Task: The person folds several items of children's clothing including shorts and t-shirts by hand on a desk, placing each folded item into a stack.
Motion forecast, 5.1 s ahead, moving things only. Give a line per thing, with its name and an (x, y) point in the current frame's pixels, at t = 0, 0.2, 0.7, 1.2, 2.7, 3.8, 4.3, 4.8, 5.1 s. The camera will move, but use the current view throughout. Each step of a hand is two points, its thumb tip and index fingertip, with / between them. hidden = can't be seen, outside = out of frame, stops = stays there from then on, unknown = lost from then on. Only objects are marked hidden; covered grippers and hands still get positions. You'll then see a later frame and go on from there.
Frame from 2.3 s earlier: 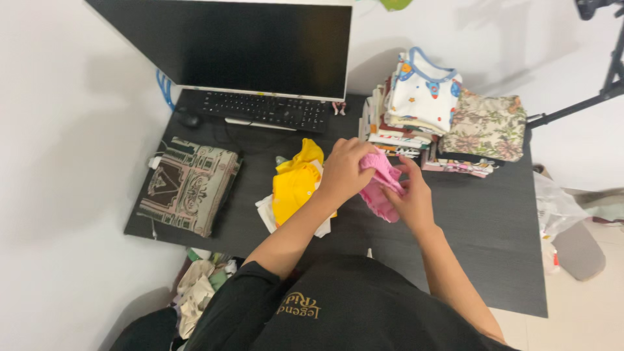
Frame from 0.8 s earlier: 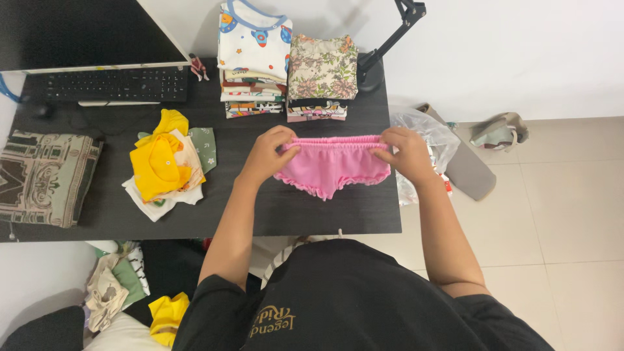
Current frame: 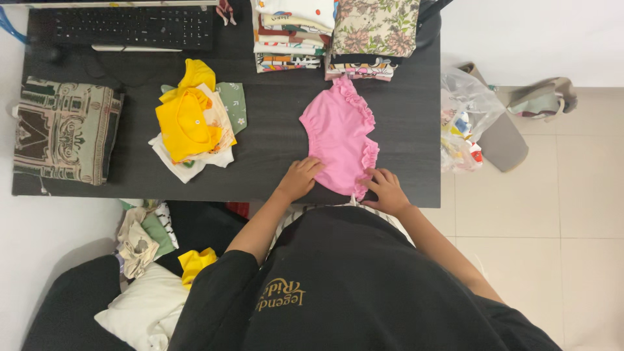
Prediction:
pink ruffled shorts: (339, 138) (334, 143) (333, 134) (333, 156) outside (388, 24) stops
left hand: (314, 185)/(324, 169) (311, 181)/(315, 174) (308, 145)/(297, 132) (315, 144)/(305, 132) outside (352, 80)/(342, 52) (271, 175)/(263, 156) (200, 168)/(191, 155) (151, 145)/(131, 135)
right hand: (365, 205)/(360, 183) (359, 195)/(360, 186) (344, 108)/(351, 92) (343, 165)/(358, 147) outside (380, 80)/(394, 65) (294, 178)/(274, 163) (276, 195)/(259, 179) (260, 188)/(246, 164)

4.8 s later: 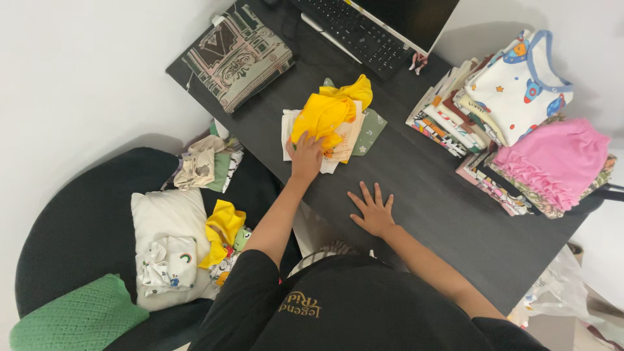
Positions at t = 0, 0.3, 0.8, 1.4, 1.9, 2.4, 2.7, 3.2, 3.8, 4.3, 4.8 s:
yellow smiley t-shirt: (322, 119) (331, 108) (394, 157) (484, 182) (528, 211) (474, 247) (466, 249) (472, 245) (479, 249) (488, 242) (480, 244)
left hand: (318, 152)/(322, 138) (315, 114)/(311, 97) (406, 129)/(407, 115) (478, 90)/(471, 94) (501, 149)/(508, 134) (416, 231)/(418, 229) (413, 232)/(417, 223) (445, 249)/(465, 234) (460, 252)/(478, 234) (468, 191)/(471, 177) (454, 187)/(465, 189)
right hand: (352, 218)/(349, 194) (348, 204)/(354, 178) (395, 192)/(398, 171) (622, 243)/(620, 242) outside (496, 320)/(504, 322) (486, 314)/(492, 311) (448, 262)/(471, 252) (463, 264)/(480, 247) (539, 268)/(572, 263) (543, 283)/(538, 275)

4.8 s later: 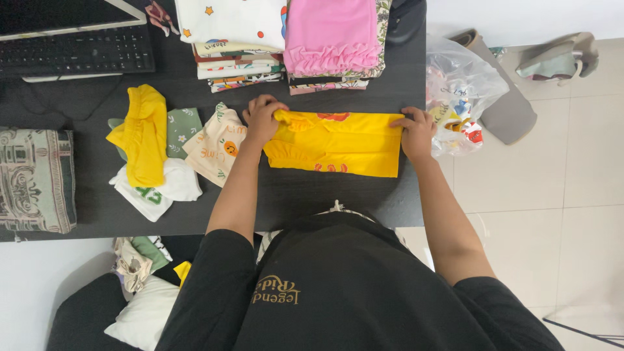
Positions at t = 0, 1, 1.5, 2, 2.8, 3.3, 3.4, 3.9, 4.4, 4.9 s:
yellow smiley t-shirt: (334, 143) (333, 149) (333, 149) (333, 149) (333, 149) (335, 154) (334, 156) (339, 178) (286, 155) (262, 180)
cream shorts with orange print: (217, 145) (216, 153) (241, 161) (292, 196) (346, 180) (291, 210) stops
left hand: (274, 116)/(284, 107) (259, 163)/(243, 141) (213, 175)/(222, 161) (258, 192)/(287, 185) (299, 158)/(293, 139) (266, 180)/(274, 175) (256, 167)/(257, 160) (292, 165)/(290, 162) (293, 140)/(286, 136) (245, 161)/(250, 128)
right hand: (404, 127)/(394, 125) (358, 151)/(367, 129) (288, 202)/(283, 186) (288, 212)/(294, 189) (404, 181)/(420, 161) (370, 177)/(373, 165) (365, 169)/(366, 155) (317, 173)/(331, 140) (292, 212)/(277, 202) (310, 188)/(316, 166)

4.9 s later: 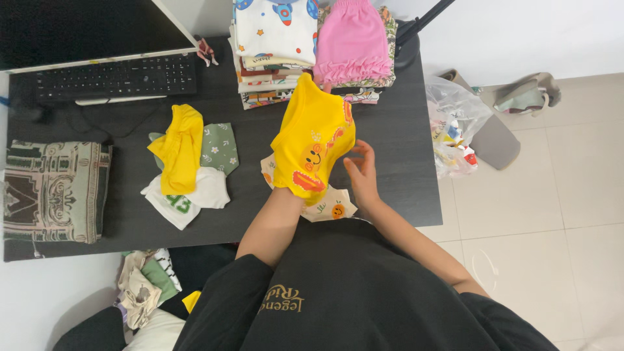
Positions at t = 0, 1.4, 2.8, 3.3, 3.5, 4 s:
yellow smiley t-shirt: (314, 139) (315, 153) (323, 142) (325, 149) (319, 155) (305, 173)
left hand: (312, 108)/(313, 87) (259, 122)/(267, 113) (259, 115)/(276, 122) (252, 123)/(272, 132) (251, 121)/(271, 133) (243, 135)/(264, 152)
right hand: (344, 162)/(349, 143) (384, 146)/(363, 136) (403, 146)/(384, 134) (396, 161)/(380, 143) (393, 162)/(376, 147) (358, 152)/(351, 145)

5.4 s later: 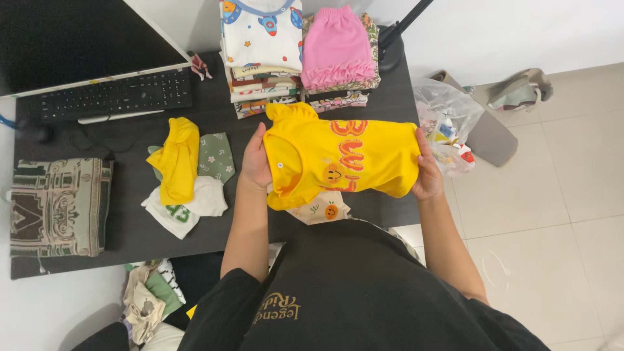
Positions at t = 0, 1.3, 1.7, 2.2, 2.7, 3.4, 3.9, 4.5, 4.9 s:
yellow smiley t-shirt: (341, 157) (349, 135) (346, 146) (351, 146) (357, 136) (346, 139) (351, 150) stops
cream shorts with orange print: (320, 208) (320, 208) (320, 208) (320, 208) (320, 208) (320, 208) (320, 208) (304, 183) (295, 196)
left hand: (261, 124)/(293, 122) (297, 153)/(292, 141) (300, 163)/(297, 155) (338, 174)/(340, 151) (316, 134)/(302, 111) (291, 122)/(300, 117) (343, 141)/(344, 119) (283, 162)/(262, 150) (282, 180)/(274, 172)
right hand: (417, 159)/(414, 129) (405, 161)/(412, 148) (398, 170)/(403, 157) (358, 181)/(365, 160) (405, 134)/(416, 118) (401, 144)/(394, 142) (353, 144)/(353, 125) (364, 160)/(371, 139) (298, 182)/(292, 163)

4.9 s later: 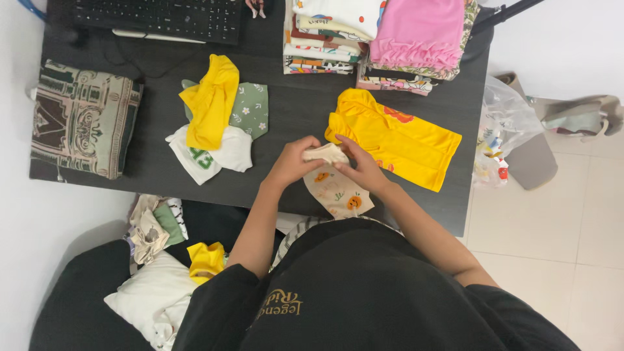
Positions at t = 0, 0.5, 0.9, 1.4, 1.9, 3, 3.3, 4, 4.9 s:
yellow smiley t-shirt: (395, 139) (395, 139) (395, 139) (395, 139) (413, 153) (402, 112) (395, 116) (390, 126) (386, 128)
cream shorts with orange print: (334, 182) (351, 132) (386, 114) (404, 132) (426, 131) (420, 161) (370, 177) stops
left hand: (323, 161)/(316, 149) (358, 137)/(363, 120) (384, 82)/(375, 61) (366, 115)/(358, 92) (371, 124)/(373, 119) (362, 142)/(369, 117) (344, 138)/(344, 127) (339, 113)/(341, 94) (385, 129)/(390, 105)
right hand: (338, 166)/(337, 143) (373, 135)/(378, 103) (406, 157)/(405, 141) (455, 137)/(471, 139) (474, 128)/(490, 119) (435, 163)/(423, 148) (415, 150)/(418, 130) (442, 130)/(447, 116) (388, 133)/(393, 112)

